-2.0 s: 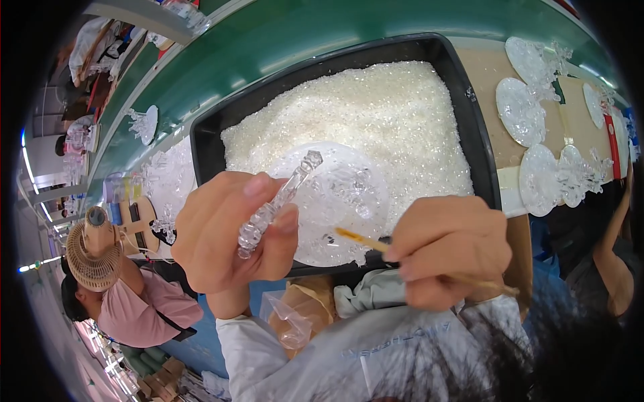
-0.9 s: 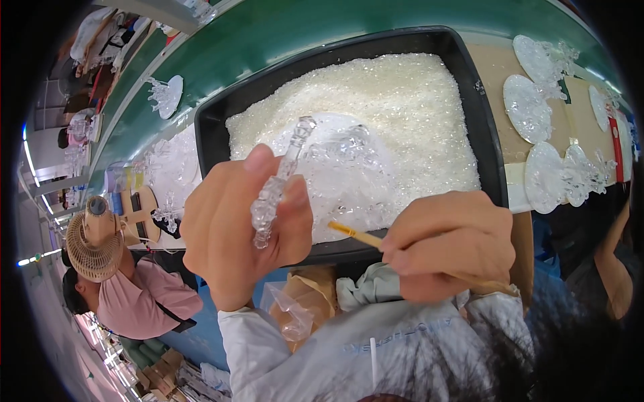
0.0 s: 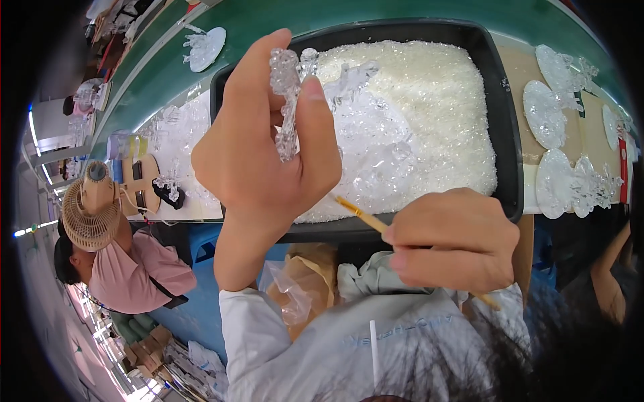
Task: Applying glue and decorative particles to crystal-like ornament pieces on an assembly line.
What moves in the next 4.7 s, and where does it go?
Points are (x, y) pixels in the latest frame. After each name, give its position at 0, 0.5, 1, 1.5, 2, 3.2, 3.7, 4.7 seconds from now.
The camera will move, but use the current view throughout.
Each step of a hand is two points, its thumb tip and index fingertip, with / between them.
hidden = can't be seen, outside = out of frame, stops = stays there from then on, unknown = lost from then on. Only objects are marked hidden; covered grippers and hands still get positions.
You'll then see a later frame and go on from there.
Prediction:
small wooden brush with gold ferrule: (415, 251) (408, 255) (427, 247) (445, 250) (472, 234) (442, 251) (480, 247) (458, 222)
clear crystal ornament on round base: (354, 143) (356, 144) (347, 132) (339, 129) (320, 132) (319, 127) (329, 120) (338, 131)
left hand: (300, 76)/(280, 34) (308, 75)/(287, 34) (287, 82)/(260, 41) (248, 74)/(215, 39) (227, 89)/(187, 73) (212, 92)/(172, 74) (203, 118)/(147, 95) (229, 157)/(161, 137)
right hand: (396, 260)/(401, 252) (396, 260)/(391, 256) (409, 240)/(419, 237) (424, 263)/(440, 256) (452, 248)/(477, 236) (414, 252)/(432, 247) (457, 278)/(475, 266) (444, 225)/(456, 220)

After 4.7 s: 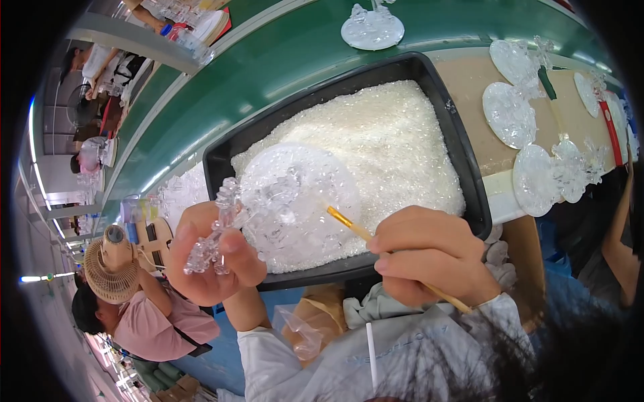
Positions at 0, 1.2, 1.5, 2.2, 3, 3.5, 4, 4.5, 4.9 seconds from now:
small wooden brush with gold ferrule: (397, 258) (417, 256) (473, 247) (478, 246) (486, 245) (394, 272) (378, 273) (388, 268) (389, 269)
clear crystal ornament on round base: (292, 203) (290, 206) (301, 205) (270, 178) (258, 235) (273, 213) (267, 210) (270, 221) (263, 226)
clear crystal ornament on round base: (372, 28) (372, 28) (372, 28) (465, 18) (390, 168) stops
left hand: (217, 237)/(169, 227) (215, 238)/(166, 230) (232, 230)/(191, 223) (239, 172)/(225, 164) (210, 209)/(193, 190) (211, 221)/(192, 203) (216, 234)/(193, 207) (223, 223)/(205, 199) (228, 220)/(211, 193)
right hand: (389, 262)/(390, 259) (402, 265)/(416, 259) (456, 270)/(470, 260) outside (516, 207)/(467, 157) (409, 302)/(419, 272) (365, 293)/(379, 282) (377, 273)/(380, 267) (377, 271)/(377, 268)

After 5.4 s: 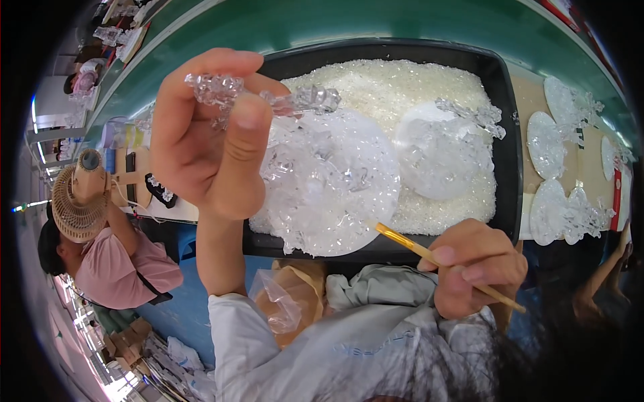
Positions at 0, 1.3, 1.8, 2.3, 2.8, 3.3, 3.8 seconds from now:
small wooden brush with gold ferrule: (450, 267) (422, 258) (419, 263) (451, 258) (443, 267) (436, 268) (432, 272)
clear crystal ornament on round base: (324, 179) (346, 151) (501, 138) (573, 145) (471, 164) (400, 191) (386, 204)
left hand: (255, 107)/(237, 54) (298, 128)/(240, 68) (297, 138)/(247, 81) (270, 194)/(232, 133) (288, 243)/(258, 216) (290, 283)/(261, 269) (271, 288)/(258, 276)
right hand: (443, 285)/(466, 273) (403, 259)/(421, 260) (394, 264)/(408, 255) (425, 265)/(443, 253) (420, 275)/(438, 262) (416, 288)/(430, 269) (405, 285)/(420, 264)

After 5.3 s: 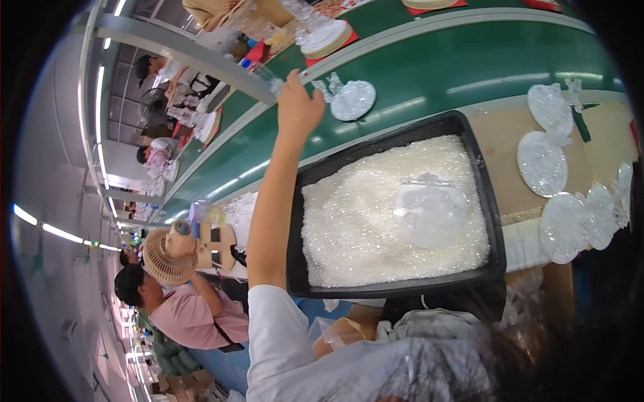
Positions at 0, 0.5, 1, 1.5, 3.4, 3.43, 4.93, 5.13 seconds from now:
small wooden brush with gold ferrule: hidden hidden hidden (527, 296) (514, 61) (515, 61) (481, 177) (482, 185)
clear crystal ornament on round base: (350, 99) (399, 88) (399, 88) (399, 88) (480, 61) (481, 61) (504, 124) (504, 124)
clear crystal ornament on round base: (433, 211) (433, 211) (433, 211) (433, 211) (427, 225) (427, 224) (359, 230) (327, 218)
left hand: (317, 87)/(296, 69) (349, 155)/(347, 133) (383, 176)/(385, 153) (424, 187)/(430, 156) (410, 218)/(409, 203) (409, 218)/(408, 203) (345, 200)/(341, 189) (304, 193)/(302, 183)

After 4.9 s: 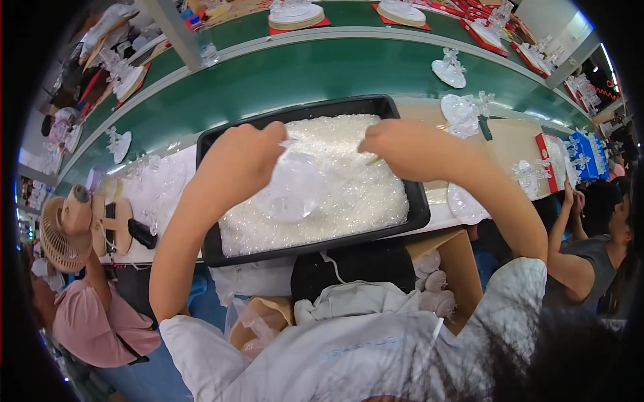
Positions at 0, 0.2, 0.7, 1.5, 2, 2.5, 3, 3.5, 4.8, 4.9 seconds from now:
small wooden brush with gold ferrule: (404, 144) (395, 161) (354, 167) (355, 195) (374, 192) (374, 195) (354, 161) (335, 122) (352, 177) (360, 203)
clear crystal ornament on round base: (290, 185) (251, 178) (259, 190) (287, 200) (281, 204) (279, 190) (281, 184) (275, 160) (271, 156) (273, 163)
left hand: (279, 153)/(277, 143) (231, 148)/(230, 138) (232, 176)/(234, 164) (270, 213)/(252, 203) (281, 190)/(281, 179) (265, 205)/(277, 174) (258, 195)/(258, 156) (254, 195)/(254, 165) (252, 203)/(275, 184) (254, 211)/(278, 191)
right hand: (376, 155)/(369, 150) (381, 180)/(385, 178) (336, 190)/(326, 189) (340, 212)/(330, 211) (373, 215)/(360, 219) (371, 208)/(351, 212) (360, 162)/(341, 161) (339, 123)/(309, 86) (327, 129)/(303, 87) (319, 178)/(275, 138)

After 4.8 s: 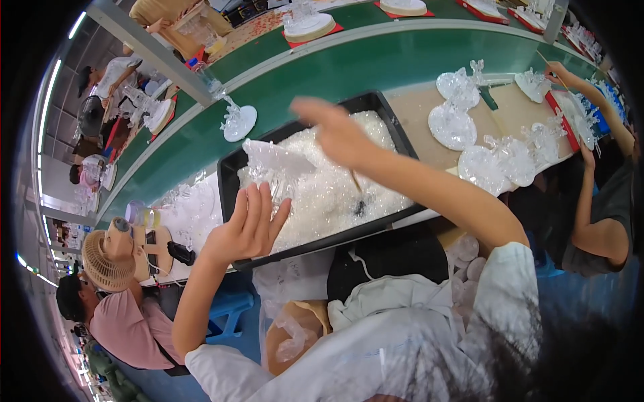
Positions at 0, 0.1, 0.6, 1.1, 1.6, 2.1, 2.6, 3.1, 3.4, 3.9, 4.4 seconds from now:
small wooden brush with gold ferrule: (352, 175) (363, 198) (364, 181) (353, 155) (321, 99) (326, 85) (332, 71) (362, 148) (370, 154) (382, 165) (341, 180)
clear crystal ornament on round base: (274, 169) (277, 174) (284, 164) (242, 166) (148, 195) (164, 229) (166, 210) stops
clear crystal ornament on round base: (238, 122) (238, 122) (238, 122) (238, 122) (238, 122) (288, 98) (311, 109) (358, 189) (365, 190) (352, 201) (302, 207)
left hand: (264, 212)/(281, 192) (267, 218)/(284, 199) (271, 209)/(287, 192) (241, 211)/(246, 189) (130, 190)/(126, 189) (142, 239)/(139, 234) (260, 172)/(254, 145) (312, 173)/(310, 144) (300, 223)/(299, 175) (293, 203)/(292, 167) (303, 218)/(297, 185)
right hand: (319, 136)/(291, 104) (320, 181)/(275, 153) (335, 160)/(291, 114) (325, 133)/(295, 95) (303, 99)/(282, 99) (289, 82)/(284, 72) (331, 66)/(330, 67) (363, 153)/(360, 150) (394, 164)/(362, 156) (359, 202)/(364, 182) (306, 205)/(322, 193)

